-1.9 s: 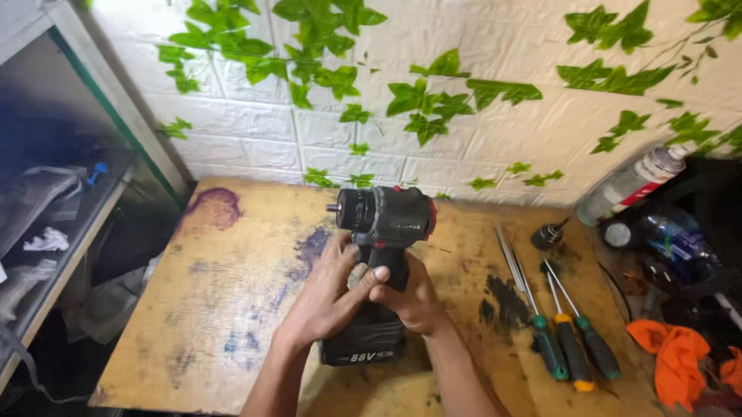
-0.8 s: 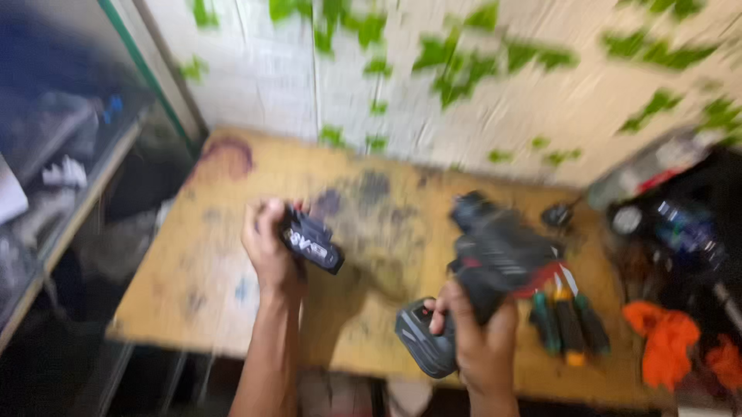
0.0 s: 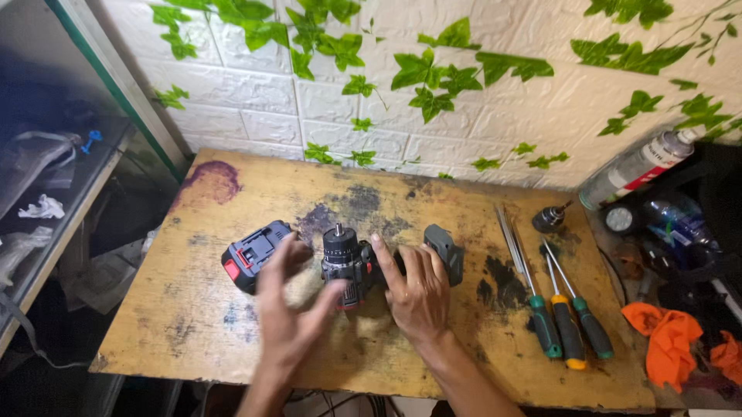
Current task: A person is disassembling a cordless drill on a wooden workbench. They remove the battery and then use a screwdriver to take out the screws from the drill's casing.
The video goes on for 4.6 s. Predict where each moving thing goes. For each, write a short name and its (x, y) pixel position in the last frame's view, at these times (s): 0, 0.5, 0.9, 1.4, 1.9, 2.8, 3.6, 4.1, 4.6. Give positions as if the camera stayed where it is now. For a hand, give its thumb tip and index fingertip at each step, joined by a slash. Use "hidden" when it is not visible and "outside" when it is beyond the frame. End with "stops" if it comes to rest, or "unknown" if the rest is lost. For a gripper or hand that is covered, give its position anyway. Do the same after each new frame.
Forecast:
grey cordless drill: (369, 264) (377, 264) (389, 266) (387, 265) stops
yellow and black screwdriver: (566, 323) (566, 323) (566, 323) (566, 323) (583, 319) (532, 302) (547, 257) (550, 268) (550, 268)
small green and black screwdriver: (591, 326) (591, 326) (591, 326) (591, 326) (591, 326) (591, 326) (591, 326) (649, 321) (615, 319)
left hand: (344, 284)/(294, 233) (373, 280)/(338, 239) (375, 279)/(331, 238) (376, 279)/(327, 236) (379, 288)/(344, 230) (354, 299)/(324, 234) (354, 300)/(325, 234) (360, 300)/(338, 246) (355, 298)/(335, 244)
right hand: (404, 267)/(378, 237) (389, 291)/(392, 257) (453, 302)/(483, 275) (535, 327)/(564, 321) (565, 334)/(587, 325) (569, 299)/(576, 291) (532, 261)/(549, 239) (632, 322)/(668, 321) (602, 321)/(626, 325)

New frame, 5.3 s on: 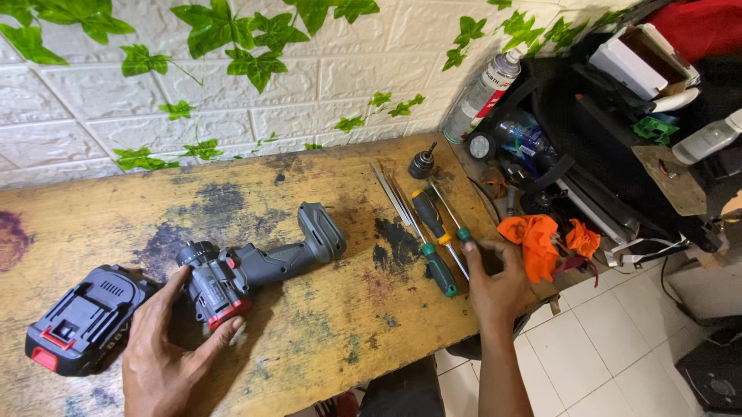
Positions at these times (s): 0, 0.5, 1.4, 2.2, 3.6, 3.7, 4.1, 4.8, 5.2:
grey cordless drill: (257, 268) (258, 268) (258, 267) (272, 289) (229, 313) (219, 317) (227, 319) (275, 281) (261, 284)
large green and black screwdriver: (437, 265) (449, 264) (557, 283) (416, 231) (155, 263) (131, 265) (131, 266) (116, 267) (102, 265)
left hand: (235, 323)/(182, 269) (233, 323)/(185, 269) (235, 322)/(186, 270) (249, 342)/(197, 291) (237, 360)/(181, 276) (233, 354)/(189, 279) (247, 359)/(202, 286) (243, 343)/(181, 257) (231, 349)/(191, 262)
right hand: (471, 246)/(480, 245) (443, 279)/(463, 272) (589, 294)/(587, 275) (452, 224)/(449, 187) (160, 253)/(156, 231) (126, 259)/(132, 234) (123, 262)/(127, 238) (68, 282)/(74, 254) (61, 274)/(67, 262)

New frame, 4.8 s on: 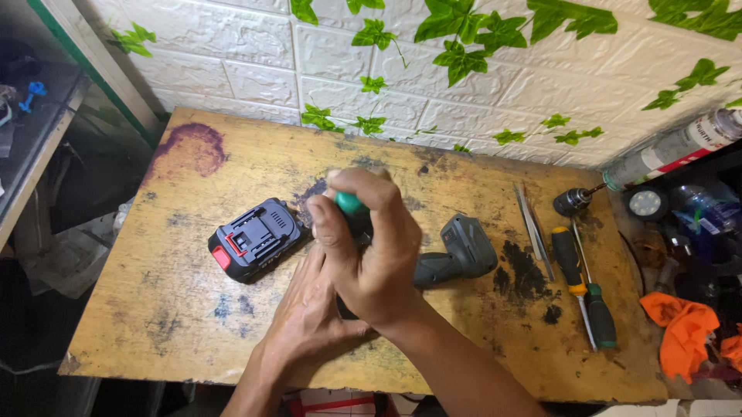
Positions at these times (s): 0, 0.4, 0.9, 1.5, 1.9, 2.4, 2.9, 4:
grey cordless drill: (431, 266) (420, 264) (441, 263) (383, 258) (373, 285) (371, 296) (375, 283) (373, 280)
large green and black screwdriver: (351, 208) (342, 203) (353, 202) (348, 225) (359, 209) (352, 212) (367, 206) (364, 209)
left hand: (387, 311)/(356, 214) (382, 312)/(362, 221) (383, 320)/(361, 237) (379, 311)/(365, 235) (389, 307)/(364, 250) (400, 315)/(359, 216) (370, 302)/(353, 250) (383, 320)/(331, 246)
right hand: (318, 209)/(333, 188) (323, 200)/(320, 191) (357, 190)/(336, 170) (310, 225)/(338, 195) (316, 243)/(364, 184) (311, 230)/(334, 184) (327, 219)/(363, 191) (349, 207)/(350, 181)

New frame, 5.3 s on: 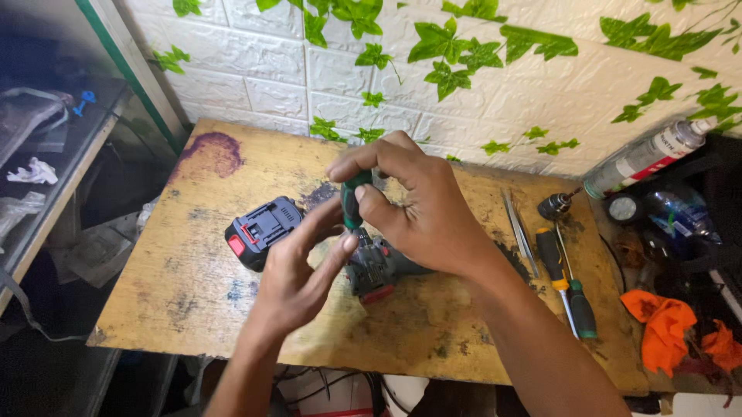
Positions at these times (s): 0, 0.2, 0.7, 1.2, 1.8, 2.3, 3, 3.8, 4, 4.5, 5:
grey cordless drill: (383, 264) (383, 264) (383, 264) (383, 264) (383, 264) (383, 264) (383, 264) (383, 264) (383, 264) (391, 255) (408, 242)
large green and black screwdriver: (354, 197) (363, 194) (362, 205) (370, 211) (373, 215) (365, 206) (365, 202) (373, 198) (380, 198) (413, 199) (359, 226)
left hand: (355, 241)/(352, 198) (367, 222)/(361, 203) (369, 228)/(369, 210) (387, 240)/(363, 186) (374, 240)/(366, 224) (368, 241)/(354, 231) (353, 254)/(348, 256) (360, 276)/(356, 261) (352, 276)/(355, 261) (357, 280)/(352, 269) (349, 273)/(351, 265)
right hand: (356, 187)/(336, 178) (379, 194)/(348, 180) (361, 210)/(341, 186) (357, 219)/(335, 189) (385, 227)/(339, 194) (365, 228)/(340, 179) (343, 247)/(351, 224) (361, 244)/(357, 235) (365, 247)/(361, 230) (371, 246)/(364, 239) (360, 273)/(366, 274)

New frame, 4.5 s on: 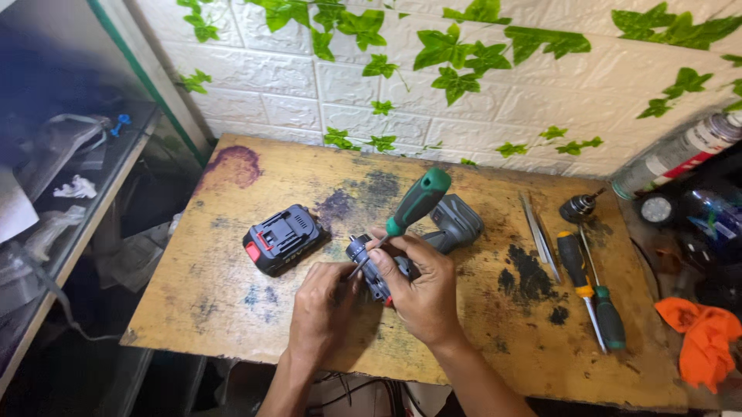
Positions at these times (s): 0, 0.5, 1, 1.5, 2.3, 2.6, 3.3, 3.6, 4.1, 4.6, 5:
grey cordless drill: (394, 259) (417, 247) (413, 250) (411, 251) (418, 250) (418, 250) (418, 250) (418, 250) (380, 247) (350, 255) (345, 260)
black and red battery pack: (284, 239) (284, 239) (284, 239) (284, 239) (331, 189) (488, 159) (512, 175) (495, 177) stops
large green and black screwdriver: (416, 204) (367, 232) (495, 178) (493, 181) (584, 241) (595, 258) (590, 259) (581, 278) (532, 269) (357, 234) (353, 225)
left hand: (367, 285)/(361, 274) (359, 278)/(361, 271) (384, 299)/(354, 246) (393, 310)/(372, 247) (336, 221)/(316, 172) (478, 186)/(471, 151) (502, 202)/(508, 148) (462, 229)/(429, 159) (373, 307)/(337, 218) (342, 304)/(314, 230) (351, 301)/(337, 240)
right hand: (375, 251)/(369, 245) (368, 278)/(374, 279) (485, 211)/(481, 227) (493, 212)/(497, 215) (555, 275)/(548, 266) (573, 295)/(571, 278) (573, 296)/(569, 280) (572, 317)/(591, 295) (494, 288)/(498, 259) (336, 263)/(345, 243) (327, 252)/(354, 235)

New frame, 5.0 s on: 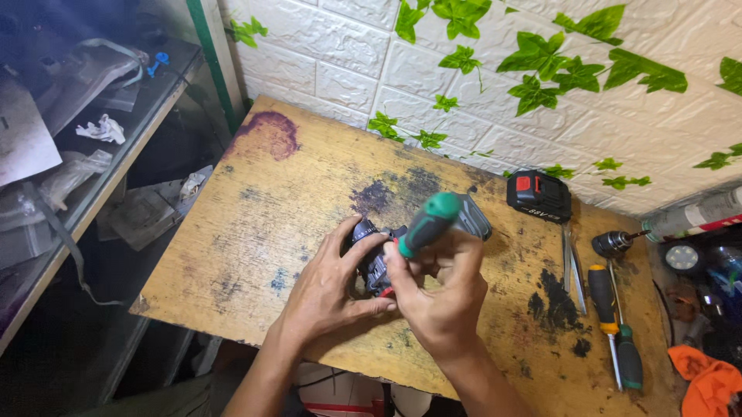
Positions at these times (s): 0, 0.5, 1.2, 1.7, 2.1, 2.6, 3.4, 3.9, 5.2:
grey cordless drill: (380, 255) (387, 259) (387, 257) (422, 258) (420, 258) (395, 246) (407, 255) (386, 259) (398, 257)
large green and black screwdriver: (425, 227) (429, 229) (435, 231) (472, 319) (492, 334) (422, 260) (393, 229) (454, 250) (392, 218)
left hand: (394, 303)/(385, 235) (402, 305)/(397, 237) (402, 304)/(375, 225) (406, 306)/(386, 234) (398, 299)/(383, 233) (393, 297)/(367, 216) (397, 289)/(382, 218) (389, 299)/(377, 224) (389, 286)/(361, 209)
right hand: (390, 250)/(426, 239) (387, 261)/(461, 195) (425, 246)/(444, 213) (481, 351)/(508, 328) (498, 366)/(541, 350) (387, 268)/(425, 249) (389, 245)/(386, 204) (470, 258)/(431, 223) (369, 236)/(400, 196)

